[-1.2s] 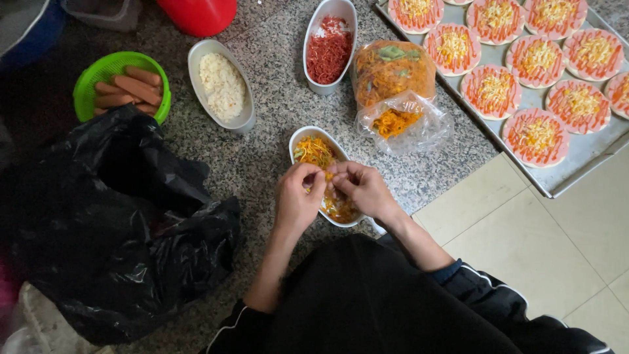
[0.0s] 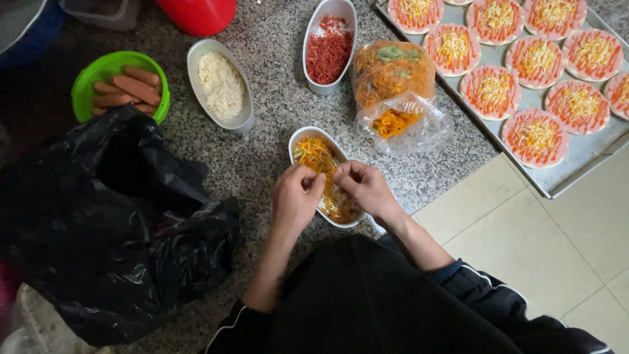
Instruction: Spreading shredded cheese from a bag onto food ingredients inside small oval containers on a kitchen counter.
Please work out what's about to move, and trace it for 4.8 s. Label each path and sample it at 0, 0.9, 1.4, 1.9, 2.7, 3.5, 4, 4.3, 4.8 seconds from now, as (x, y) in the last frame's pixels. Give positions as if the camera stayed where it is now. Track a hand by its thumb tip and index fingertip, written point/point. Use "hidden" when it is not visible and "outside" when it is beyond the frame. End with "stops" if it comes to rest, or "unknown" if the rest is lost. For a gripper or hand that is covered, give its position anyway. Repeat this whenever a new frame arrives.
left hand: (322, 175)/(315, 178) (310, 168)/(310, 173) (325, 177)/(322, 176) (322, 174)/(324, 173) (328, 182)/(327, 182) (320, 175)/(320, 174) (325, 181)/(326, 181) stops

